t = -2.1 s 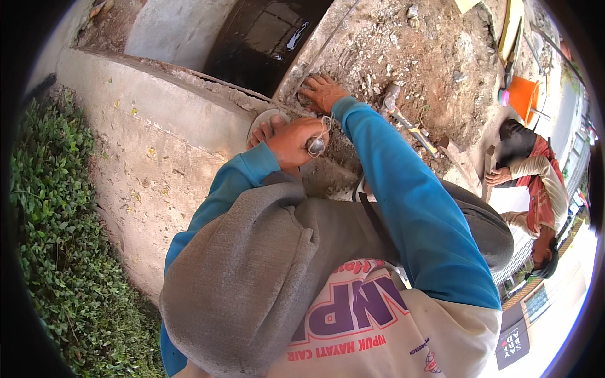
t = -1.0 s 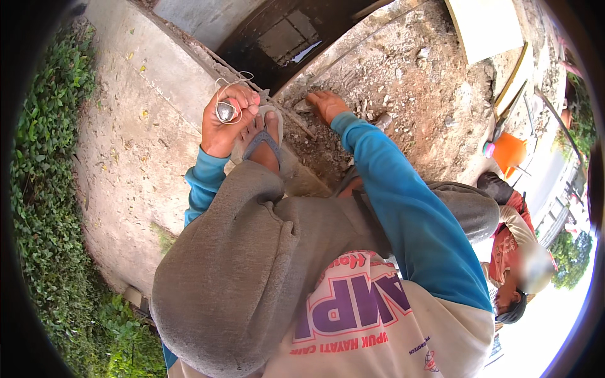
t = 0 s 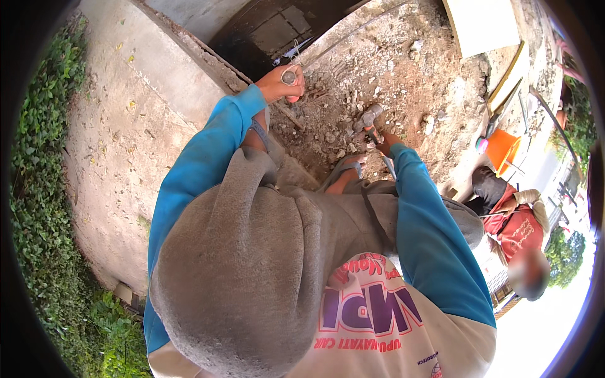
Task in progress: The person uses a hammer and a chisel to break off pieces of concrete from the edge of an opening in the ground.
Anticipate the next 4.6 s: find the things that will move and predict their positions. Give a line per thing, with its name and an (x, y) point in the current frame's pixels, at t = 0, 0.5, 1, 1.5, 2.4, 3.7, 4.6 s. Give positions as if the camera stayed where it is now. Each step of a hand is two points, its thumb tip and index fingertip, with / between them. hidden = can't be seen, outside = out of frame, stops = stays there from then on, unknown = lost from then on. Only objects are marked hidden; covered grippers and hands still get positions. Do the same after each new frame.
hammer with black and orange handle: (380, 144) (391, 111) (365, 105) (387, 78) (391, 88) (384, 83) (369, 82)
chisel with red grip: (290, 78) (298, 74) (306, 83) (302, 79) (301, 86) (295, 87) (295, 87)
left hand: (303, 90)/(296, 85) (312, 78)/(302, 76) (319, 95)/(309, 90) (319, 89)/(309, 87) (315, 97)/(306, 95) (309, 96)/(301, 94) (310, 96)/(303, 94)
right hand: (376, 146)/(383, 133) (381, 110)/(389, 107) (364, 105)/(364, 97) (357, 93)/(354, 63) (339, 105)/(341, 70) (363, 98)/(375, 96) (350, 95)/(358, 93)

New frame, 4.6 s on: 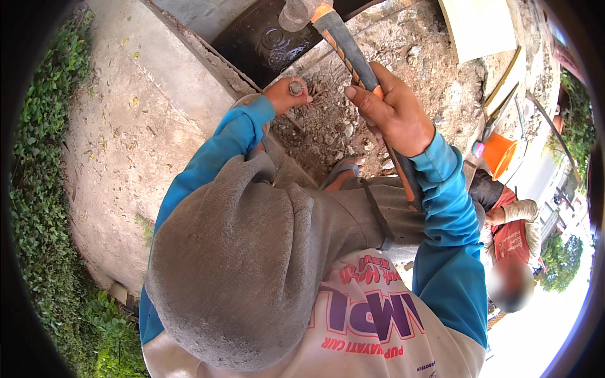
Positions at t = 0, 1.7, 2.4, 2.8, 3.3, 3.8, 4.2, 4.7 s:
hammer with black and orange handle: (369, 83) (377, 97) (347, 106) (391, 60) (355, 83) (355, 110) (353, 110) (375, 110)
chisel with red grip: (296, 89) (291, 93) (300, 84) (287, 90) (292, 88) (295, 91) (298, 92) (310, 136)
left hand: (311, 98)/(304, 96) (307, 101)/(301, 97) (311, 82)/(306, 81) (304, 92)/(289, 87) (307, 96)/(298, 94) (307, 97)/(298, 95) (312, 100)/(304, 98) (309, 150)/(312, 144)
right hand: (351, 95)/(358, 94) (361, 104)/(365, 106) (336, 102)/(345, 103) (360, 50)/(360, 53) (338, 90)/(343, 86) (343, 112)/(349, 116) (336, 113)/(346, 111) (362, 108)/(364, 115)

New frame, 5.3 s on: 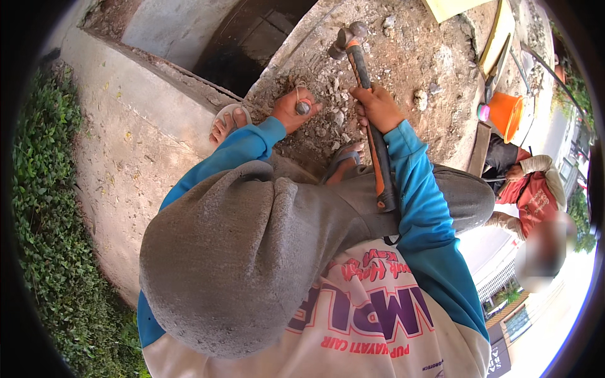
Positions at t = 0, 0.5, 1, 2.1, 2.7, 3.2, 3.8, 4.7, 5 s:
hammer with black and orange handle: (367, 94) (368, 98) (388, 78) (372, 96) (353, 100) (374, 101) (404, 80) (349, 114) (400, 84)
chisel with red grip: (302, 108) (281, 70) (313, 52) (299, 55) (299, 62) (287, 90) (304, 65) (310, 73) (310, 69)
left hand: (319, 109)/(310, 105) (297, 66)/(294, 68) (326, 61)/(311, 67) (311, 63)/(304, 57) (306, 72)/(300, 63) (307, 96)/(299, 89) (317, 76)/(312, 68) (322, 83)/(315, 69) (318, 81)/(313, 68)
right hand: (351, 90)/(356, 98) (352, 91)/(359, 98) (369, 70)/(374, 79) (353, 92)/(358, 101) (334, 109)/(342, 119) (358, 95)/(362, 102) (382, 69)/(386, 80) (338, 117)/(343, 122) (378, 76)/(377, 82)

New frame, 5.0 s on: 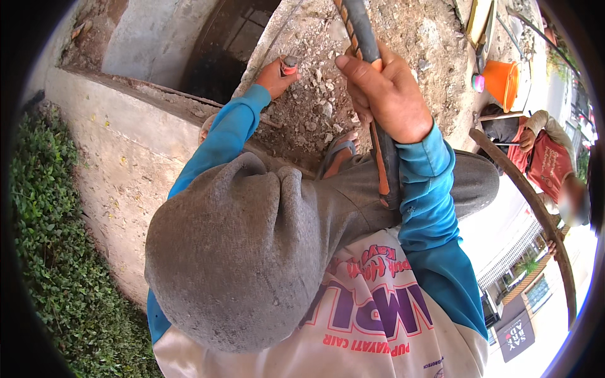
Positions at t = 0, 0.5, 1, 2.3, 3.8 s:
hammer with black and orange handle: (373, 66) (352, 94) (354, 77) (339, 85) (339, 85)
chisel with red grip: (289, 65) (246, 93) (235, 90) (178, 193) (181, 185)
left hand: (299, 76)/(292, 64) (266, 95)/(257, 90) (244, 83)/(239, 82) (157, 196)/(160, 194) (161, 189)/(162, 186)
right hand: (342, 63)/(346, 70) (337, 90)/(345, 100) (343, 74)/(355, 78) (293, 108)/(292, 99) (272, 106)/(276, 95)

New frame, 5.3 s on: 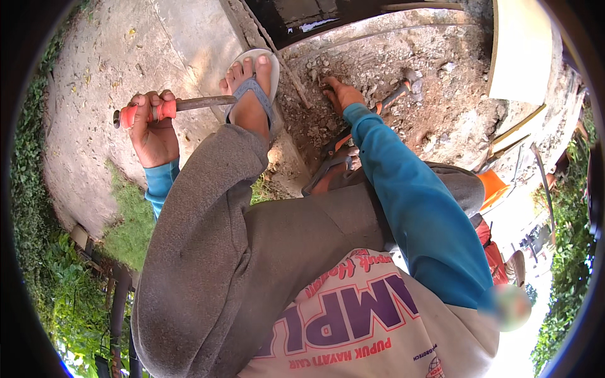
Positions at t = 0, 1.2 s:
hammer with black and orange handle: (378, 108) (391, 108)
chisel with red grip: (170, 109) (319, 64)
left hand: (139, 101)/(144, 102) (332, 77)/(326, 74)
right hand: (325, 93)/(326, 83) (386, 98)/(388, 104)

